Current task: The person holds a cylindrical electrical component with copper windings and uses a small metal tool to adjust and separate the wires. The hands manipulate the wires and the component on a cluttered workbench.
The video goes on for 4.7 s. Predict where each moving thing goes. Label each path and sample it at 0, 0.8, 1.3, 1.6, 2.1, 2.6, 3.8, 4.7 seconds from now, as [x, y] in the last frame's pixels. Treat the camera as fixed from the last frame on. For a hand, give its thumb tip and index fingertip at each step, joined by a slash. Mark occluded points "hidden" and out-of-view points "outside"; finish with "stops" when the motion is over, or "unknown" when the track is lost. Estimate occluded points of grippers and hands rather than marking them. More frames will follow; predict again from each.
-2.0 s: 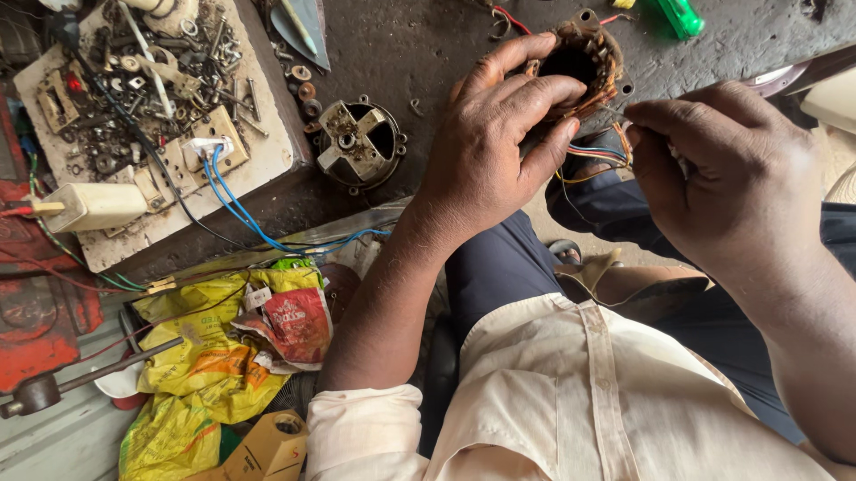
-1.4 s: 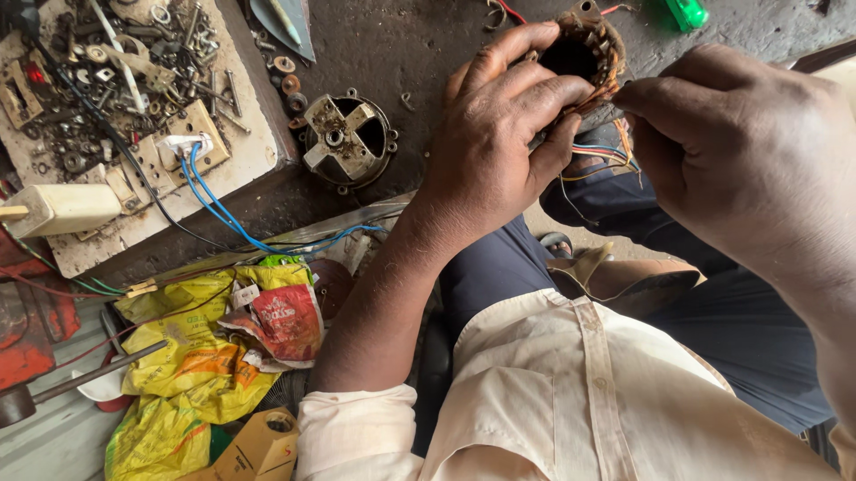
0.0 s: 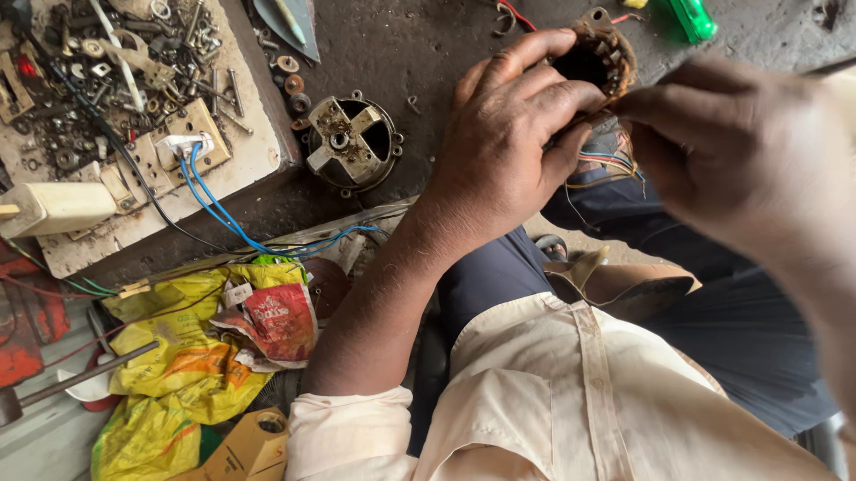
small red-handled screwdriver: hidden hidden [630, 121] [626, 122] [620, 124] [633, 119] [625, 106] [654, 135]
left hand: [586, 132]/[593, 96] [581, 133]/[574, 88] [582, 134]/[573, 97] [584, 136]/[579, 98] [584, 129]/[580, 99] [574, 126]/[568, 109] [575, 114]/[568, 101] [575, 109]/[571, 97]
right hand: [636, 122]/[627, 108] [640, 128]/[631, 111] [649, 129]/[642, 114] [638, 124]/[636, 111] [619, 127]/[627, 125] [641, 127]/[650, 123] [628, 116]/[631, 114] [648, 138]/[662, 136]

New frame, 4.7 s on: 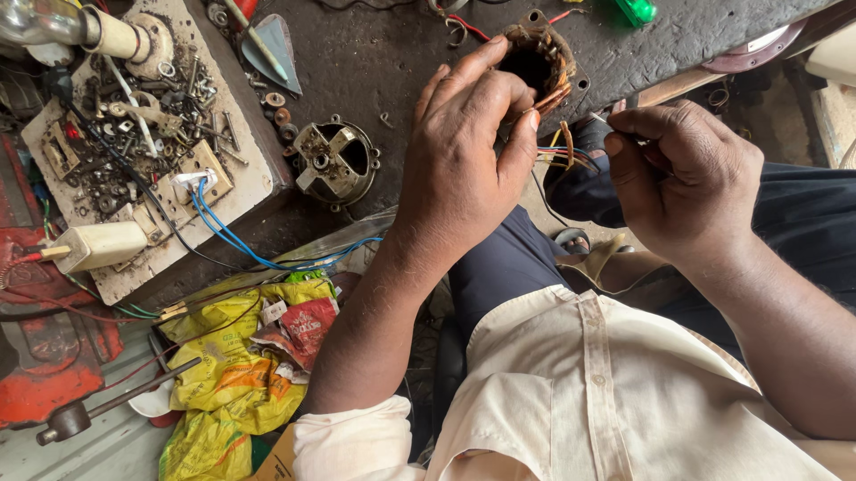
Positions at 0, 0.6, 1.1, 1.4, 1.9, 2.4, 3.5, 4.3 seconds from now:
small red-handled screwdriver: [615, 130] [594, 164] [649, 179] [653, 171] [659, 177] [694, 160] [653, 140] [625, 126]
left hand: [529, 115]/[522, 105] [527, 119]/[521, 111] [530, 118]/[520, 90] [545, 127]/[534, 88] [556, 127]/[538, 76] [555, 129]/[538, 78] [556, 158]/[507, 96] [533, 167]/[497, 122]
right hand: [610, 133]/[622, 130] [591, 181]/[594, 157] [642, 191]/[642, 163] [651, 189]/[648, 152] [621, 191]/[627, 132] [649, 166]/[680, 108] [594, 160]/[630, 107] [581, 143]/[611, 104]

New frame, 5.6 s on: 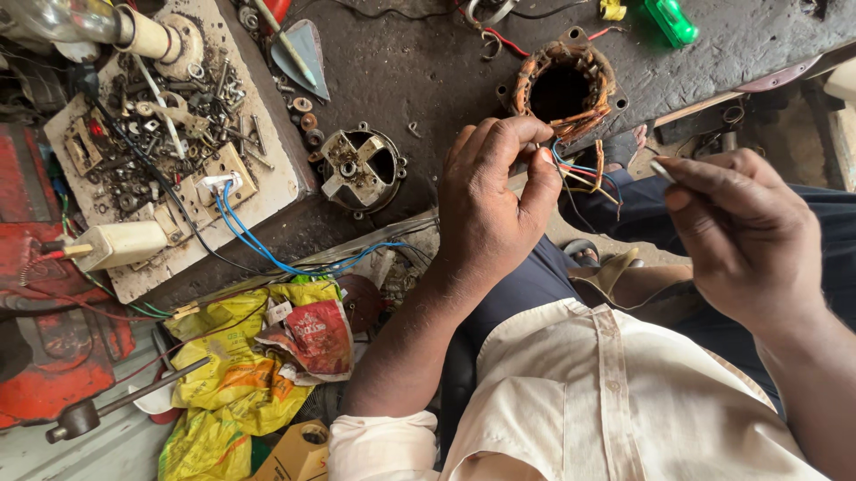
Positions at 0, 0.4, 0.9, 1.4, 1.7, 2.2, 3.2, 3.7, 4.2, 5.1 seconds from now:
small red-handled screwdriver: [673, 182] [663, 176] [651, 115] [627, 117] [653, 83] [727, 94] [703, 111] [642, 108] [636, 104] [629, 107]
left hand: [543, 153]/[543, 133] [544, 153]/[538, 113] [550, 156]/[542, 116] [558, 155]/[546, 121] [561, 142]/[552, 131] [549, 133]/[546, 124] [537, 145]/[537, 129] [533, 149]/[533, 133] [533, 154]/[533, 141] [545, 154]/[539, 146]
right hand: [673, 196]/[672, 166] [658, 189]/[660, 172] [606, 129]/[613, 91] [593, 131]/[589, 108] [631, 107]/[648, 104] [670, 113]/[678, 91] [650, 135]/[647, 100] [607, 130]/[595, 100] [602, 128]/[602, 113] [602, 125]/[603, 109]

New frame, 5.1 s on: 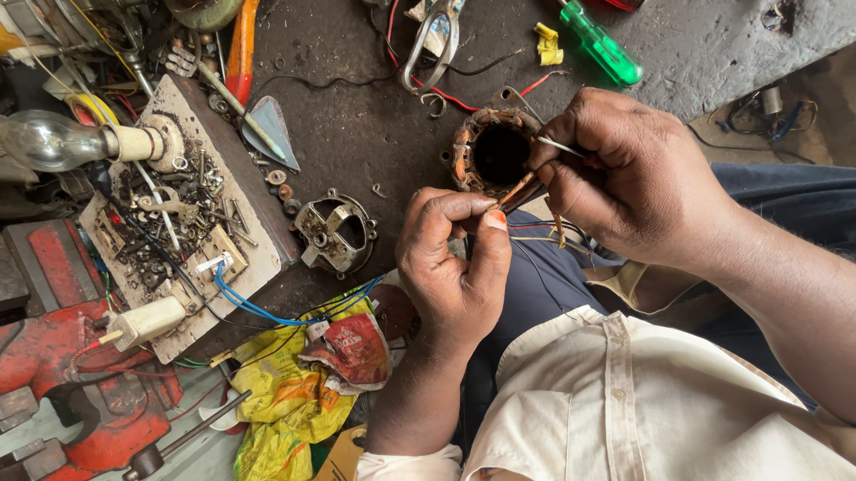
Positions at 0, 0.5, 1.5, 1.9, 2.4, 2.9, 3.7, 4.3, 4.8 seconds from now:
small red-handled screwdriver: [575, 152] [576, 152] [581, 147] [581, 147] [583, 145] [584, 146] [584, 217] [574, 192] [560, 190]
left hand: [495, 214]/[489, 206] [494, 208]/[490, 200] [494, 208]/[490, 200] [501, 205]/[493, 203] [499, 205]/[491, 204] [493, 205]/[487, 197] [498, 189]/[506, 172] [530, 198]/[513, 172] [534, 195]/[513, 171]
right hand: [552, 173]/[549, 159] [556, 170]/[554, 162] [550, 170]/[548, 165] [548, 171]/[553, 164] [552, 167]/[557, 160] [546, 170]/[551, 163] [604, 219]/[585, 196] [598, 214]/[583, 189] [587, 211]/[567, 189]

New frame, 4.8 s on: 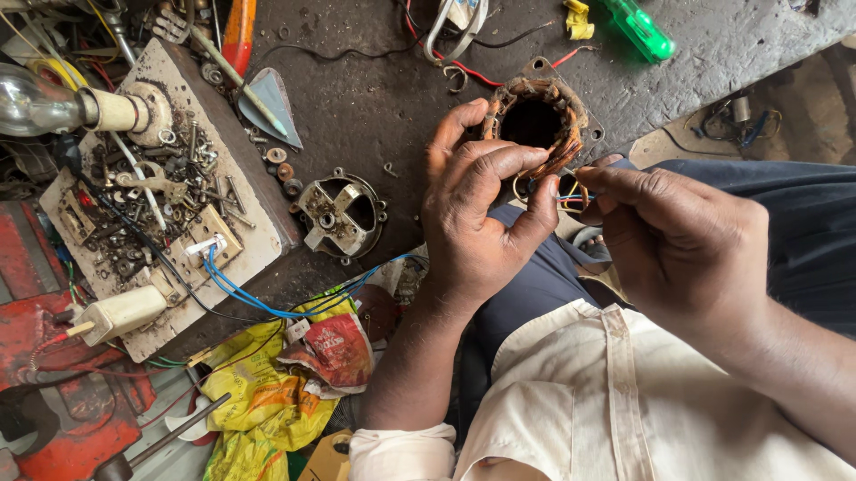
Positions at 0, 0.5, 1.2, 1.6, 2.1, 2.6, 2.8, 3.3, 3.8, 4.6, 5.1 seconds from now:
left hand: [552, 180]/[537, 152] [552, 180]/[550, 150] [552, 177]/[557, 161] [558, 175]/[561, 159] [558, 179]/[558, 161] [559, 173]/[555, 155] [559, 174]/[555, 157] [563, 174]/[555, 153] [561, 177]/[557, 156] [562, 181]/[554, 162] [557, 181]/[553, 163]
right hand: [606, 197]/[590, 173] [601, 194]/[590, 176] [601, 190]/[590, 171] [599, 185]/[593, 178] [601, 189]/[590, 178] [605, 185]/[597, 178] [601, 187]/[589, 181] [598, 182]/[593, 178] [593, 177]/[598, 180] [593, 191]/[587, 183] [606, 187]/[587, 171]

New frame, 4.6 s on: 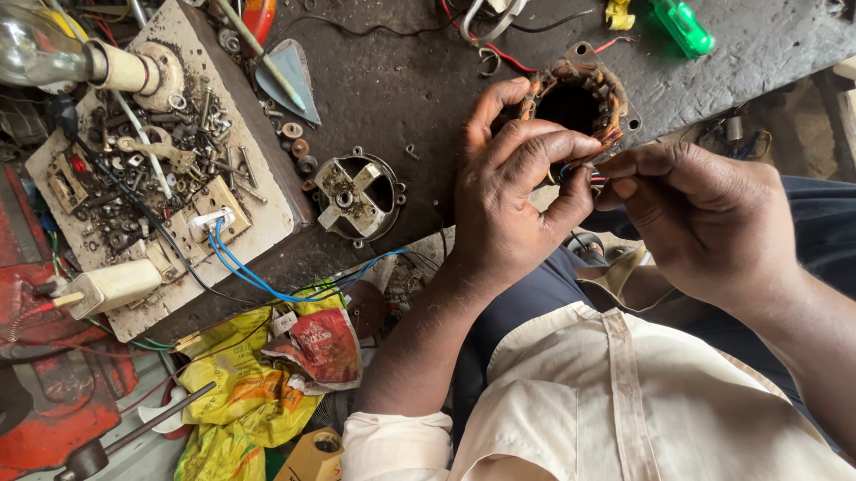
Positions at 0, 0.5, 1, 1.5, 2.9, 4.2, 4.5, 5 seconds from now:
small red-handled screwdriver: [597, 170] [596, 165] [599, 162] [599, 161] [599, 160] [629, 170] [622, 170] [615, 169]
right hand: [620, 180]/[614, 172] [634, 176]/[614, 160] [621, 175]/[608, 166] [611, 174]/[622, 168] [606, 155]/[624, 158] [628, 173]/[644, 166] [621, 174]/[638, 166] [624, 173]/[629, 166]

